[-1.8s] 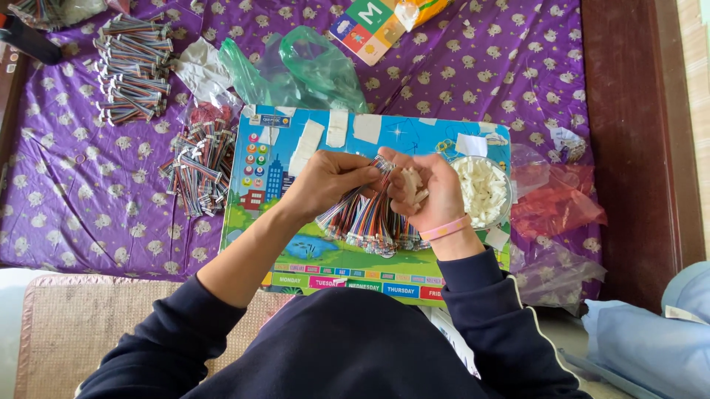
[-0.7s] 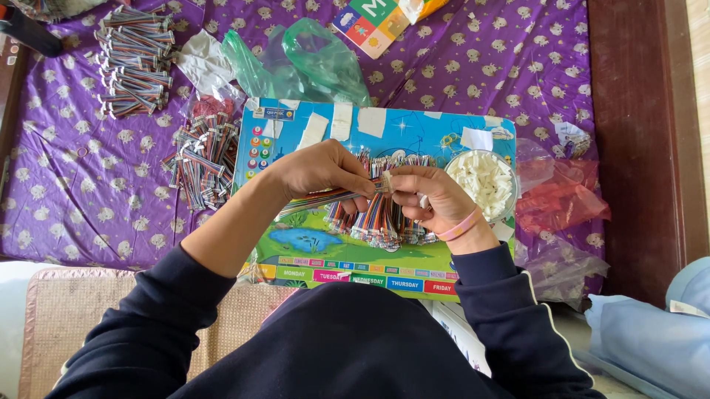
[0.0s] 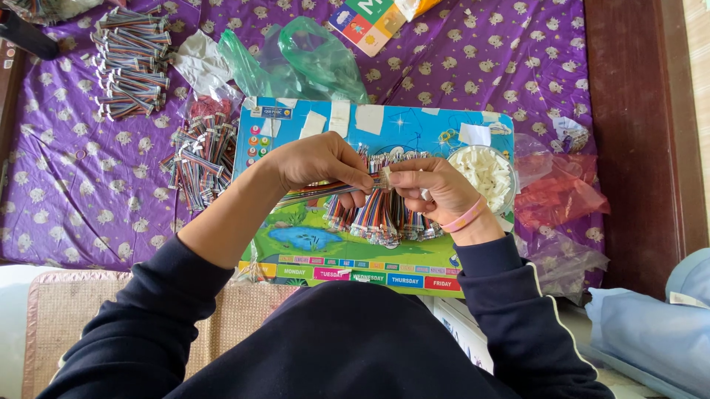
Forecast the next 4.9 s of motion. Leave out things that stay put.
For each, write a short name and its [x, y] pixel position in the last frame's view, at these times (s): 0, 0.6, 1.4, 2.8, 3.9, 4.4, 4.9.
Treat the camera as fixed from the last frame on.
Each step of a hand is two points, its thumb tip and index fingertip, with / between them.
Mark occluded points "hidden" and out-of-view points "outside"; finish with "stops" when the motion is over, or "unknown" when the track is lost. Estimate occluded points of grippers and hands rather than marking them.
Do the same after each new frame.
multicolored ribbon cable: [327, 190] [327, 188] [327, 184] [333, 191] [327, 187] [332, 189] [332, 166]
left hand: [368, 189]/[374, 190] [369, 188]/[375, 189] [371, 185]/[373, 188] [378, 188]/[379, 190] [374, 180]/[373, 195] [379, 175]/[382, 193] [378, 166]/[361, 168]

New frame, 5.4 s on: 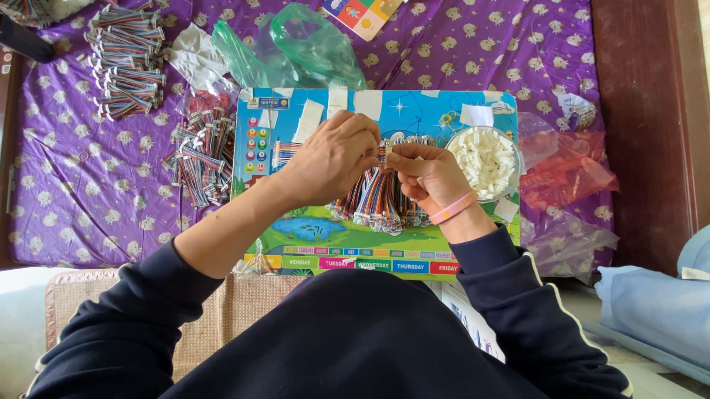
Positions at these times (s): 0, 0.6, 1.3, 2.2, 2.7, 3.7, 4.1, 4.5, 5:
multicolored ribbon cable: [328, 154] [350, 152] [348, 148] [314, 145] stops
multicolored ribbon cable: hidden hidden hidden [383, 155] [372, 121] [384, 164] [363, 187] [363, 189] [356, 188]
handful of small white connectors: hidden hidden hidden [406, 204] [418, 193] hidden hidden hidden hidden
small white plastic connector: [388, 155] [383, 151] [384, 155] [320, 139] stops
left hand: [379, 159]/[364, 162] [369, 161]/[368, 171] [373, 153]/[367, 165] [375, 169]/[365, 178] [384, 143]/[378, 153] [409, 140]/[405, 156] [398, 156]/[400, 161] [397, 159]/[400, 166] [395, 152]/[398, 157]
right hand: [390, 158]/[388, 156] [384, 154]/[385, 150] [387, 159]/[386, 152] [381, 178]/[382, 192] [393, 163]/[393, 185] [419, 131]/[420, 160] [404, 128]/[410, 158] [403, 127]/[416, 165] [402, 121]/[414, 161]

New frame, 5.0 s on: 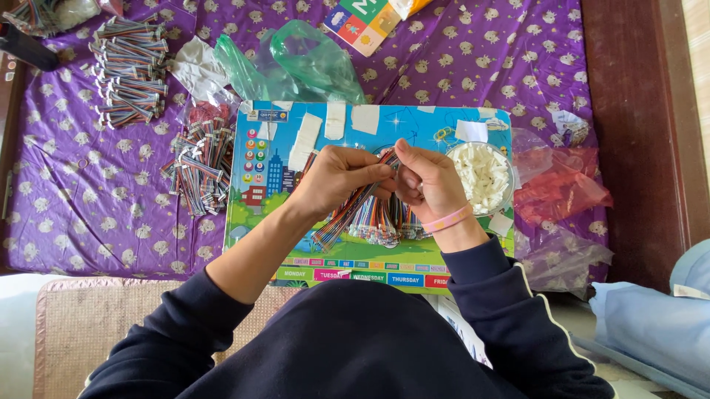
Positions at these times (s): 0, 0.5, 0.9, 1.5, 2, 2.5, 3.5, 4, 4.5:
multicolored ribbon cable: [353, 203] [352, 203] [348, 202] [348, 200] [343, 211] [331, 204] [321, 198] [318, 200] [322, 205]
left hand: [391, 168]/[394, 174] [389, 173]/[393, 178] [386, 174]/[389, 177] [384, 168]/[387, 174] [384, 192]/[388, 194] [375, 182]/[379, 184] [364, 197]/[369, 199] [366, 197]/[368, 199] [371, 196]/[373, 201]
right hand: [398, 139]/[409, 178] [396, 147]/[411, 189] [393, 143]/[409, 191] [390, 139]/[400, 185] [391, 177]/[379, 168] [385, 185]/[378, 176] [389, 185]/[380, 178] [383, 188]/[380, 180] [381, 184]/[383, 182]

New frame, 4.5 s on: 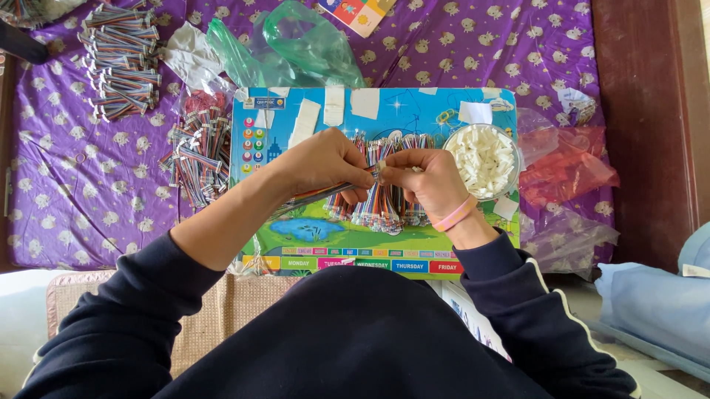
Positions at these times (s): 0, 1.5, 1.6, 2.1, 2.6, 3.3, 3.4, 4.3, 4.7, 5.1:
multicolored ribbon cable: [322, 193] [334, 180] [335, 176] [332, 156] [330, 155] [354, 171] [305, 165] [278, 172] stops
multicolored ribbon cable: hidden hidden hidden hidden hidden hidden hidden [386, 168] [384, 133] [389, 120]
small white plastic connector: [382, 168] [387, 167] [388, 165] [396, 160] [393, 161] [377, 166] [337, 141] [313, 151] stops
left hand: [372, 182]/[374, 187] [372, 170]/[371, 187] [373, 166]/[369, 185] [383, 164]/[367, 164] [385, 167]/[370, 168] [368, 174]/[364, 180] [339, 158]/[338, 160] [385, 169]/[398, 179] [404, 173]/[390, 193] [402, 161]/[404, 169]
right hand: [382, 170]/[383, 167] [387, 171]/[389, 166] [386, 169]/[388, 164] [396, 161]/[393, 159] [394, 162]/[390, 160] [380, 166]/[380, 165] [399, 146]/[392, 153] [384, 186]/[386, 198] [388, 193]/[385, 200] [387, 183]/[388, 190]

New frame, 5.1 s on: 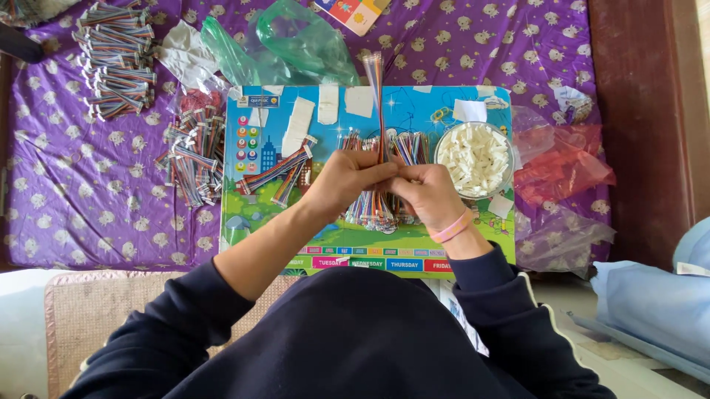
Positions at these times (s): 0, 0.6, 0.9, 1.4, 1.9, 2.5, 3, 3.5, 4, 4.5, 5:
multicolored ribbon cable: [380, 120] [360, 143] [359, 182] [354, 208] [346, 204] [339, 202] [350, 199] [345, 186] [343, 186] [344, 191] [337, 200]
left hand: [394, 161]/[396, 169] [372, 129]/[380, 133] [388, 128]/[388, 135] [390, 169]/[390, 177] [387, 165]/[388, 176] [384, 165]/[384, 175] [384, 160]/[390, 167] [384, 149]/[387, 154] [383, 150]/[386, 155] [381, 152]/[384, 157] [379, 173]/[383, 179]
right hand: [379, 183]/[380, 190] [370, 192]/[372, 200] [395, 168]/[383, 175] [389, 141]/[386, 160] [387, 142]/[384, 153] [389, 144]/[385, 166] [388, 136]/[389, 160] [387, 122]/[380, 142] [392, 129]/[404, 165] [390, 133]/[403, 164] [394, 162]/[379, 150]

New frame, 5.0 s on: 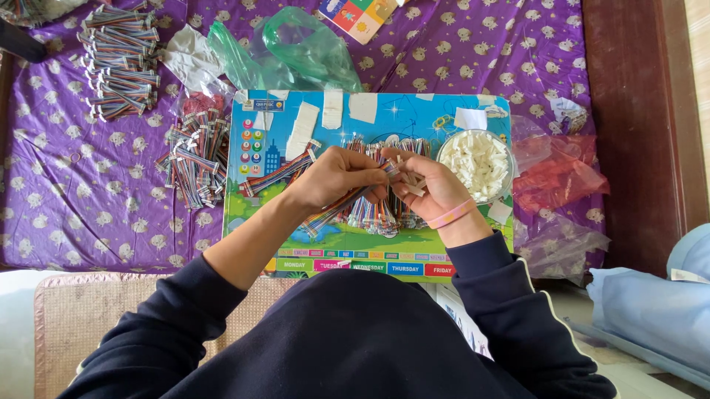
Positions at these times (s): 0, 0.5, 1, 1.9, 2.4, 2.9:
multicolored ribbon cable: [345, 202] [344, 196] [339, 190] [330, 186] [342, 187] [358, 193]
handful of small white connectors: [412, 183] [412, 196] [414, 193] [420, 189] [436, 171] hidden
small white plastic connector: hidden hidden [390, 165] [391, 169] [421, 153] [498, 144]
left hand: [387, 176]/[390, 182] [386, 172]/[388, 177] [381, 166]/[385, 172] [373, 180]/[377, 183] [380, 164]/[383, 171] [377, 156]/[375, 151]
right hand: [400, 167]/[386, 155] [396, 167]/[389, 157] [393, 170]/[389, 166] [400, 173]/[391, 162] [424, 150]/[418, 144] [485, 145]/[492, 144]

